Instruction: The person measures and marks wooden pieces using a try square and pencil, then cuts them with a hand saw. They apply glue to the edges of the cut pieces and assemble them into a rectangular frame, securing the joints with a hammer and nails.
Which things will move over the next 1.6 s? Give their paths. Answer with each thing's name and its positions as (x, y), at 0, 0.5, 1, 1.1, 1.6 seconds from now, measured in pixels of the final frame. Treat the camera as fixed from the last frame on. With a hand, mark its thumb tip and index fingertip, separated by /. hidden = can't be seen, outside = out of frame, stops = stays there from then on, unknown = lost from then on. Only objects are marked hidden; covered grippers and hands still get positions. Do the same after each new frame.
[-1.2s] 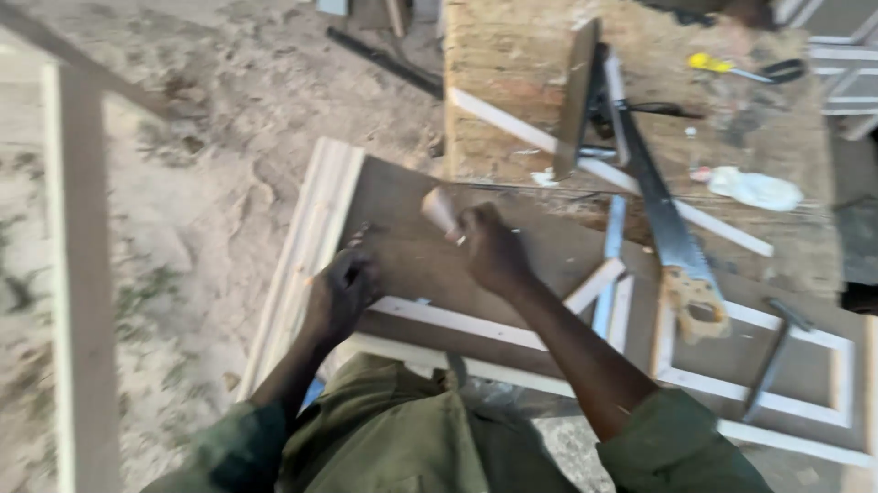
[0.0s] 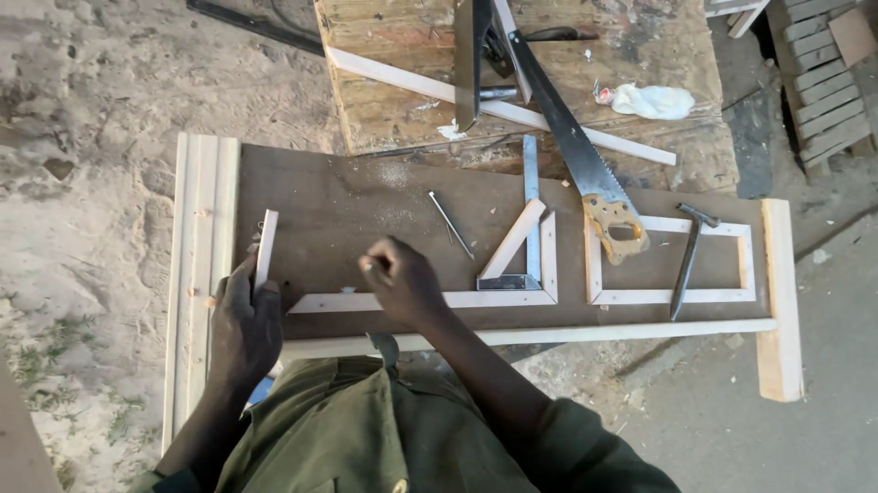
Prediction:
short pale wooden strip: (265, 252) (293, 240) (282, 243) (284, 242) (271, 279)
left hand: (270, 280)/(257, 256) (285, 263)/(268, 267) (288, 270)/(261, 267) (295, 263)/(261, 261) (285, 308)/(255, 321)
right hand: (366, 259)/(370, 257) (401, 257)/(404, 257) (398, 252)/(401, 254) (400, 250)/(402, 252) (574, 238)/(565, 243)

